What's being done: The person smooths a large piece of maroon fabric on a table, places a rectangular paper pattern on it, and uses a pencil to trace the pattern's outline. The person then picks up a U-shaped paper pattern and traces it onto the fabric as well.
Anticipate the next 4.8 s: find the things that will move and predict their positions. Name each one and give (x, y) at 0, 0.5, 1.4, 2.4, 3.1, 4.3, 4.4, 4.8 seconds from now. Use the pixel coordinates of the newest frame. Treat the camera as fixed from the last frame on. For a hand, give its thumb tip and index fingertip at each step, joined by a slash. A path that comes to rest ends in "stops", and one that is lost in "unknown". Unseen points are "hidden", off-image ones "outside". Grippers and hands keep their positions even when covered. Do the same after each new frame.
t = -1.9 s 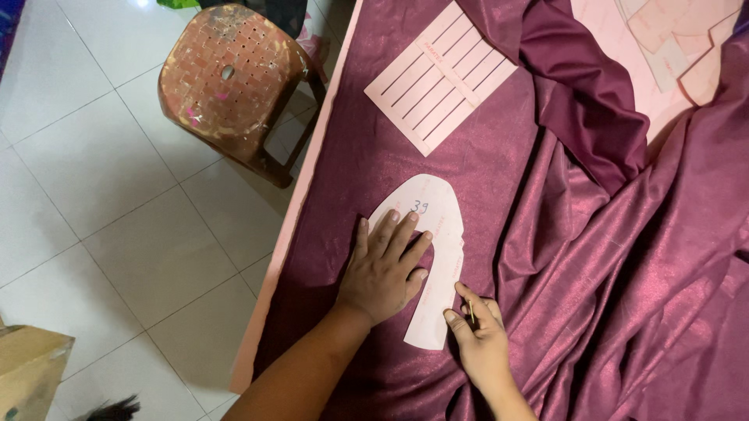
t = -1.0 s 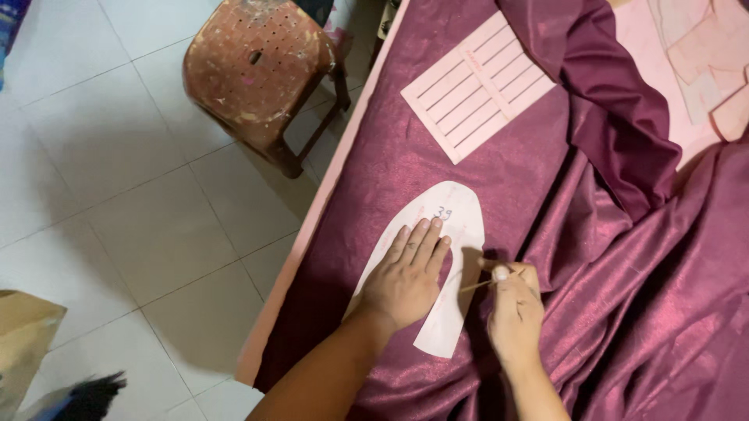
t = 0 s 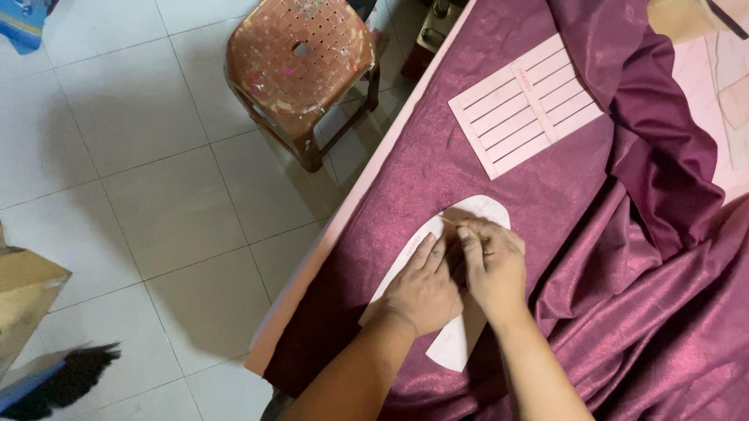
U-shaped paper pattern marked 39: (474, 214) (474, 214) (474, 214) (474, 214) (474, 214) (472, 247) (469, 264) outside
thin gold marking pen: (459, 227) (481, 211) (491, 209) (481, 218) (500, 214) (517, 261) (514, 288) hidden
left hand: (454, 296)/(445, 271) (462, 295)/(451, 264) (458, 295)/(462, 253) (456, 297)/(447, 267) (456, 297)/(461, 251) (448, 303)/(456, 270) (435, 308)/(446, 281) (342, 280)/(350, 247)
right hand: (463, 230)/(466, 225) (485, 213)/(487, 212) (501, 213)/(500, 212) (476, 221)/(480, 217) (508, 220)/(506, 219) (492, 255)/(495, 259) (491, 284)/(491, 295) outside

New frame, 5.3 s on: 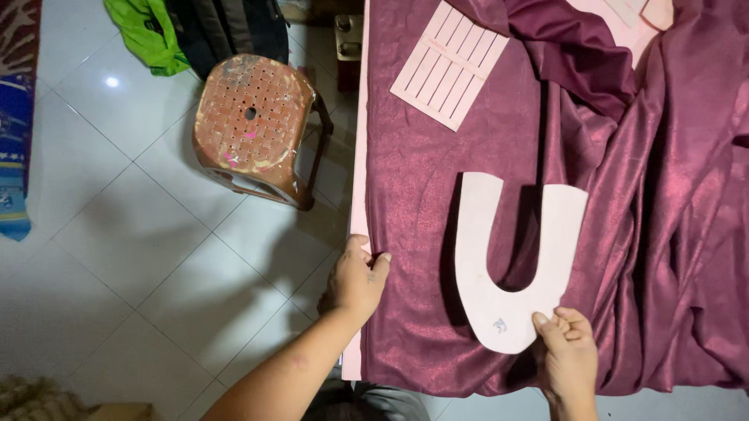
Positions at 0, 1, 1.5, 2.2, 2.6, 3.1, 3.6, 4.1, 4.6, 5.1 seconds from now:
U-shaped paper pattern marked 39: (507, 304) (454, 323) (420, 329) (416, 322) (418, 319) (413, 334) (397, 337) (370, 342) (373, 371) (384, 382)
thin gold marking pen: hidden hidden hidden (461, 314) (453, 296) (449, 306) (435, 324) (396, 331) (342, 348) (342, 368)
large maroon fabric: (559, 193) (547, 197) (545, 197) (554, 209) stops
left hand: (384, 257)/(367, 248) (366, 232)/(351, 218) (368, 249)/(356, 225) (330, 288)/(323, 256) (246, 353)/(227, 334) (167, 247)/(157, 229) (230, 199)/(232, 181) (376, 102)/(397, 83) (342, 68)/(372, 47) (356, 48)/(381, 21)
right hand: (542, 315)/(555, 305) (492, 326)/(494, 323) (451, 327)/(451, 332) (445, 312)/(465, 316) (446, 302)/(456, 283) (425, 307)/(447, 307) (417, 326)/(439, 322) (387, 339)/(415, 330) (348, 356)/(380, 348) (367, 377)/(402, 374)

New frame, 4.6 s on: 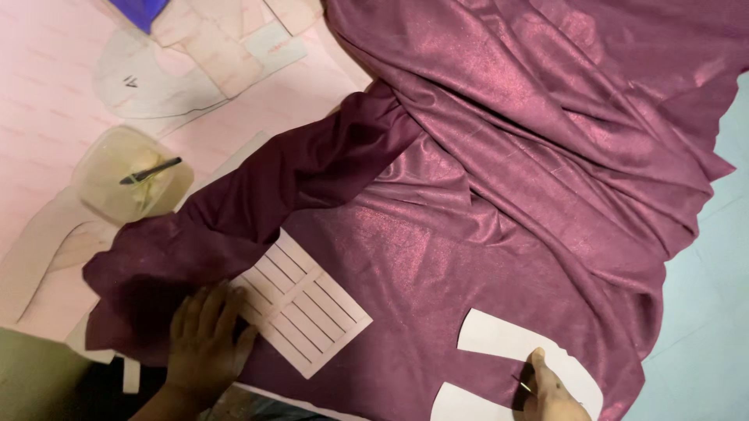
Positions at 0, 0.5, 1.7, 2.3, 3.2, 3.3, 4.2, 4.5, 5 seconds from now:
U-shaped paper pattern marked 39: (562, 380) (575, 370) outside stops
rectangular slotted paper pattern: (298, 302) (298, 302) (279, 298) (500, 339) (404, 342) (379, 346) (294, 352) (291, 348) (287, 344)
thin gold marking pen: (523, 385) (542, 391) (384, 294) hidden hidden hidden hidden (412, 367) hidden
large maroon fabric: (480, 199) (480, 199) (480, 199) (480, 199) (395, 236) (399, 228) (383, 257) stops
left hand: (254, 327)/(239, 291) (238, 317)/(214, 278) (241, 357)/(257, 314) (253, 349)/(260, 313) (240, 312)/(235, 268) (218, 279)/(199, 238) (225, 319)/(235, 293) (213, 317)/(222, 290) (199, 307)/(214, 276)
right hand: (533, 380)/(536, 347) (558, 367)/(570, 338) (350, 308)/(395, 268) (596, 405)/(572, 408) (518, 346)/(520, 337) (494, 334)/(497, 325) (403, 367)/(415, 349) (395, 366)/(406, 337) (399, 363)/(402, 329)

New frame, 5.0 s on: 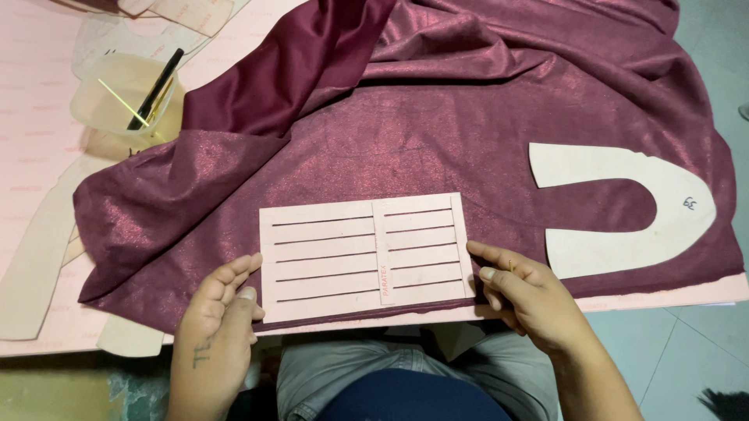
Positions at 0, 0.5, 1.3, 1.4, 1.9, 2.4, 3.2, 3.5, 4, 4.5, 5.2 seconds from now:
rectangular slotted paper pattern: (365, 257) (364, 267) (360, 269) (359, 269) (356, 270) (358, 268) (400, 253) (408, 251) (414, 249) (412, 250) (405, 250)
thin gold marking pen: hidden hidden (503, 287) (502, 288) (485, 290) hidden hidden hidden hidden hidden hidden
large maroon fabric: (427, 117) (427, 117) (427, 117) (427, 117) (427, 117) (427, 117) (427, 117) (418, 97) (419, 97) (421, 98) (408, 95)
left hand: (249, 292)/(254, 260) (242, 305)/(246, 273) (231, 307)/(239, 278) (229, 307)/(237, 279) (227, 308)/(234, 278) (229, 306)/(238, 276) (297, 243)/(294, 202) (245, 189)/(217, 142) (265, 189)/(260, 148) (239, 175)/(235, 131) (287, 293)/(290, 259)
right hand: (487, 270)/(469, 247) (482, 280)/(468, 257) (480, 277)/(471, 252) (485, 280)/(479, 258) (470, 288)/(467, 260) (476, 289)/(463, 260) (489, 275)/(494, 250) (493, 269)/(503, 248) (507, 266)/(509, 245) (502, 266)/(504, 248) (507, 264)/(510, 239)

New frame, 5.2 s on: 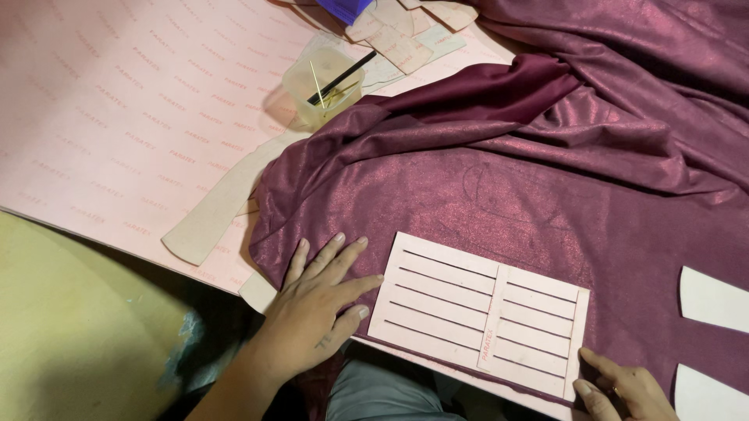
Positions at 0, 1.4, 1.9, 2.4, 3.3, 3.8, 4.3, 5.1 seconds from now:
rectangular slotted paper pattern: (480, 316) (463, 306) (442, 312) (436, 316) (432, 319) (427, 324) (431, 325) (434, 324)
thin gold marking pen: hidden (594, 392) (576, 403) (572, 408) (570, 415) outside (551, 411) (555, 416)
large maroon fabric: (556, 175) (556, 196) stops
left hand: (364, 310)/(378, 279) (350, 307)/(365, 269) (329, 308)/(346, 271) (325, 311)/(340, 274) (323, 317)/(335, 278) (312, 315)/(324, 276) (303, 303)/(325, 283) (307, 304)/(330, 280)
right hand: (579, 378)/(590, 352) (566, 381)/(576, 351) (552, 391)/(555, 361) (547, 398)/(549, 365) (543, 408)/(545, 368) (544, 407)/(551, 377) (524, 390)/(542, 357) (520, 400)/(537, 357)

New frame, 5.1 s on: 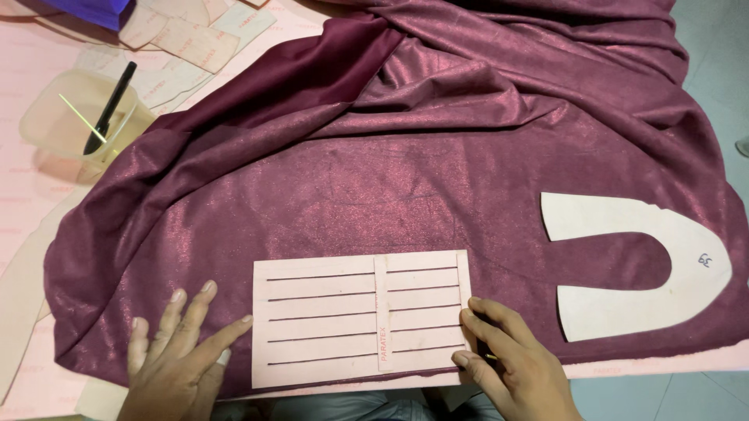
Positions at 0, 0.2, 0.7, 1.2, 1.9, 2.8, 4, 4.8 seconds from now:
rectangular slotted paper pattern: (364, 317) (369, 316) (371, 307) (379, 298) (380, 297) (379, 299) (415, 282) (415, 282)
thin gold marking pen: (491, 357) (496, 355) (520, 353) (530, 347) (524, 340) hidden (326, 315) (335, 326)
left hand: (227, 350)/(245, 315) (250, 363)/(252, 316) (267, 390)/(256, 302) (271, 377)/(264, 299) (273, 365)/(267, 305) (401, 345)/(411, 297) (443, 316)/(444, 271) (443, 327)/(448, 281)
right hand: (459, 355)/(464, 309) (464, 353)/(465, 306) (488, 357)/(471, 309) (495, 349)/(481, 303) (487, 347)/(475, 297) (494, 340)/(482, 306) (323, 325)/(324, 308) (333, 298)/(346, 277)

